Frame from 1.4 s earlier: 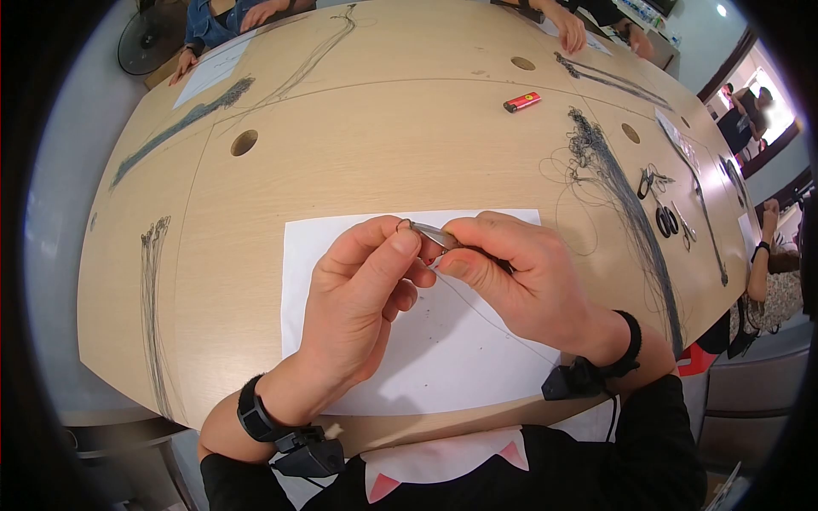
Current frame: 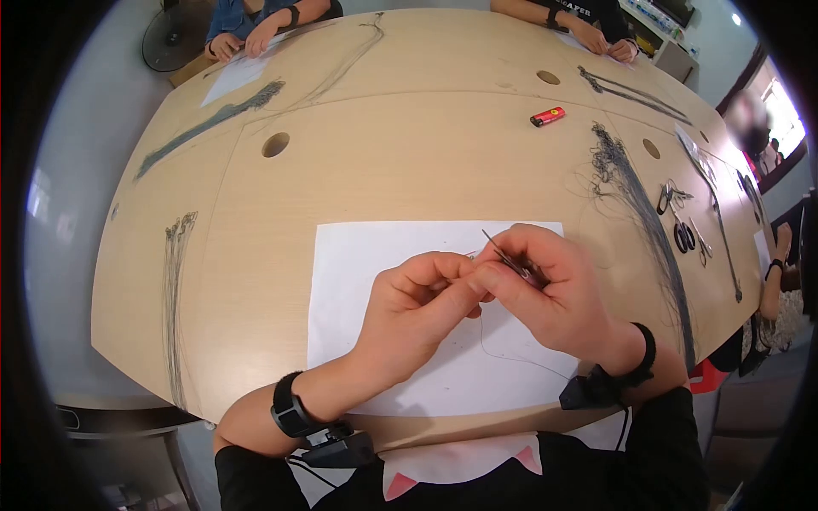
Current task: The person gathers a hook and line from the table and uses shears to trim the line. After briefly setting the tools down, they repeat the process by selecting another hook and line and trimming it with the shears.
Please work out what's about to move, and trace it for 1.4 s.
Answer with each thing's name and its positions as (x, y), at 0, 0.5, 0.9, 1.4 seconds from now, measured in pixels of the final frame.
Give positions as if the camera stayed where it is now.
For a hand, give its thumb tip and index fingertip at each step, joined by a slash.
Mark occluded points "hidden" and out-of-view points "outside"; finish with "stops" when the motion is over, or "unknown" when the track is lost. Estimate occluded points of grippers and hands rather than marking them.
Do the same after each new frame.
small thread shears: (518, 266) (519, 263) (491, 256) (485, 254)
fishing hook with line: (474, 258) (474, 260) (446, 234) (445, 235)
left hand: (475, 280)/(484, 270) (465, 270)/(473, 268) (439, 248)/(455, 246) (437, 248)/(452, 239)
right hand: (483, 278)/(484, 263) (481, 276)/(495, 259) (481, 282)/(485, 243) (476, 281)/(482, 251)

